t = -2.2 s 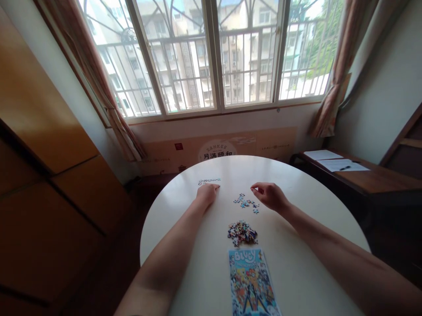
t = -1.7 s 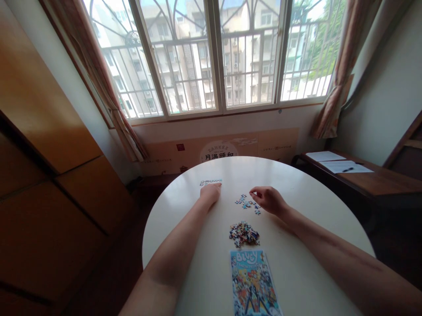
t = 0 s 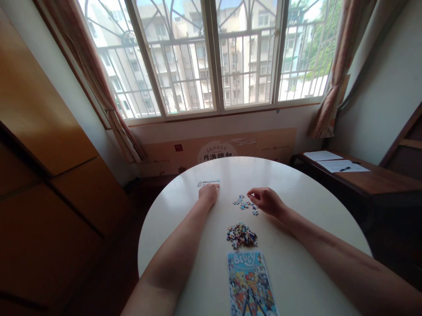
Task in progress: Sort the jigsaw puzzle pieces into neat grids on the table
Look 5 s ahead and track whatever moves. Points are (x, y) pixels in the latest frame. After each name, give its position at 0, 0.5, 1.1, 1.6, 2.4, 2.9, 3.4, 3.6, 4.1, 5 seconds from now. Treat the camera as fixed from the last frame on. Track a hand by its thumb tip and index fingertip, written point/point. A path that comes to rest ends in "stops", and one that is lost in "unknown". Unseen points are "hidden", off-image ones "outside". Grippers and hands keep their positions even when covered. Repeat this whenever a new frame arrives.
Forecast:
orange and blue puzzle piece: hidden hidden hidden hidden hidden hidden (229, 228) (229, 226) (231, 214) (240, 214)
right hand: (250, 195)/(248, 197) (249, 196)/(248, 198) (248, 197)/(247, 199) (248, 199)/(246, 201) (232, 223)/(234, 223) (230, 227)/(234, 226) (230, 228)/(233, 226) (230, 228)/(234, 226) (233, 213)/(235, 215) (246, 214)/(241, 215)

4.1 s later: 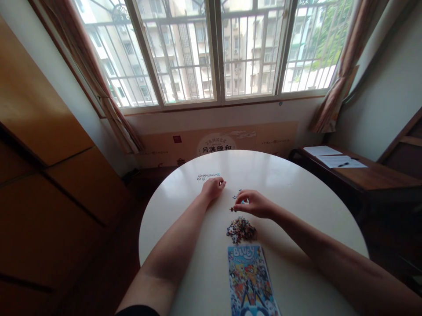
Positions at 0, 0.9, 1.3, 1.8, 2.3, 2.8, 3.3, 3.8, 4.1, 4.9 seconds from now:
orange and blue puzzle piece: (232, 209) (240, 209) stops
blue and white puzzle piece: hidden hidden (241, 215) (246, 215) (250, 212) hidden hidden hidden hidden hidden
right hand: (234, 208)/(236, 210) (247, 209)/(241, 210) (248, 215)/(241, 218) (252, 213)/(250, 216) (253, 212)/(250, 216) (251, 219)/(246, 218) (249, 218)/(247, 222) (249, 218)/(246, 222) (249, 216)/(247, 222) (254, 214)/(253, 217)

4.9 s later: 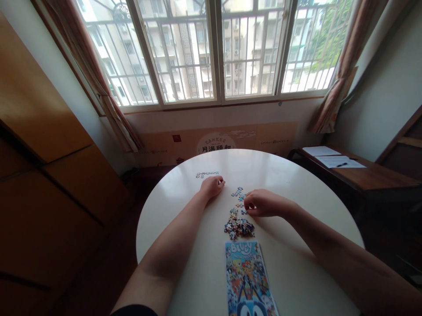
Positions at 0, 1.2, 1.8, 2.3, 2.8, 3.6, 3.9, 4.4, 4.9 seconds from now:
pale blue patterned puzzle piece: hidden (245, 214) (244, 190) (246, 181) (211, 167) (207, 177) (209, 179) (213, 178) (213, 177)
left hand: (224, 182)/(223, 183) (223, 182)/(223, 183) (233, 176)/(233, 179) (246, 182)/(247, 183) (210, 168)/(212, 167) (204, 177)/(207, 178) (205, 180)/(209, 181) (212, 178)/(213, 177) (213, 179)/(214, 178)
right hand: (251, 211)/(251, 214) (249, 215)/(247, 215) (245, 193)/(247, 194) (246, 184)/(247, 185) (261, 178)/(256, 177) (270, 178)/(265, 178) (266, 182)/(263, 179) (263, 179)/(263, 172) (262, 180)/(260, 176)

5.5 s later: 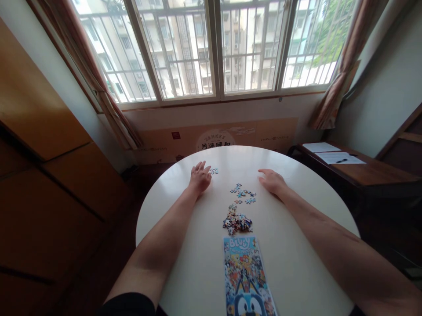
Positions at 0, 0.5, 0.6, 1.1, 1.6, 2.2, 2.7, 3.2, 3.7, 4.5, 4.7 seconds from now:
dark puzzle piece: hidden hidden hidden (250, 219) (259, 218) stops
blue speckled puzzle piece: hidden hidden hidden hidden hidden hidden hidden (248, 223) (240, 203) (218, 197) (218, 197)
left hand: (209, 174)/(210, 167) (213, 173)/(211, 179) (213, 173)/(211, 179) (210, 172)/(209, 179) (210, 172)/(208, 180) (210, 173)/(208, 180) (210, 173)/(208, 180) (210, 173)/(207, 180) (210, 173)/(207, 181) (213, 174)/(208, 182) (217, 183)/(208, 186)
right hand: (261, 176)/(259, 171) (251, 218)/(243, 214) (252, 223)/(243, 218) (254, 222)/(249, 220) (255, 212)/(249, 209) (252, 228)/(246, 222) (252, 227)/(248, 225) (252, 229)/(249, 225) (243, 205)/(245, 204) (253, 173)/(251, 173) (264, 171)/(262, 172)

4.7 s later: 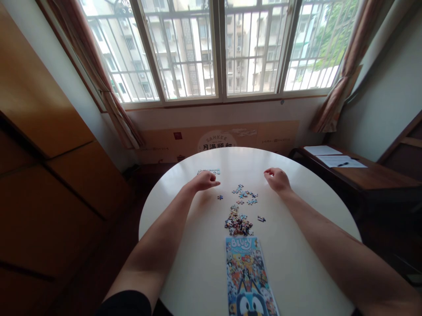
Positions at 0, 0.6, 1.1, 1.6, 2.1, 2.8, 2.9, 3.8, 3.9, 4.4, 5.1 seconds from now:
blue speckled puzzle piece: (220, 197) (219, 197) (209, 184) (209, 182) (208, 177) (208, 175) stops
left hand: (219, 184)/(210, 187) (220, 200)/(208, 197) (210, 182)/(203, 187) (207, 180)/(210, 180) (207, 176)/(209, 177) (207, 186)/(208, 175) (207, 186)/(208, 175) (206, 182)/(207, 175) (206, 182)/(207, 175) (206, 182)/(207, 173) (211, 180)/(213, 175)
right hand: (266, 173)/(264, 173) (265, 174)/(263, 174) (264, 175)/(262, 175) (263, 175)/(261, 176) (263, 176)/(261, 176) (261, 177)/(259, 178) stops

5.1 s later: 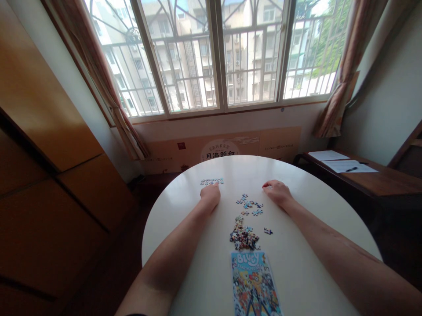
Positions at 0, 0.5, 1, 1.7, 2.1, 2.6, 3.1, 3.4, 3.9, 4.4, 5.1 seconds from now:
dark puzzle piece: (268, 231) (268, 231) (268, 231) (268, 231) (268, 231) (268, 231) (268, 231) (267, 231) (267, 233) (266, 232) (248, 199)
left hand: (215, 190)/(217, 185) (215, 191)/(217, 185) (219, 190)/(220, 181) (224, 187)/(221, 188) (227, 187)/(222, 189) (226, 188)/(224, 183) (229, 191)/(225, 194) (229, 194)/(224, 196) (226, 196)/(224, 198) (227, 192)/(221, 192) (227, 192)/(220, 187)
right hand: (266, 188)/(264, 188) (266, 188)/(264, 188) (266, 189)/(263, 188) (265, 189)/(264, 189) (265, 189)/(264, 189) (265, 189)/(264, 189) (271, 222)/(267, 217) (273, 236)/(270, 229) (274, 237)/(271, 233) (273, 238)/(271, 234) (251, 200)/(247, 201)

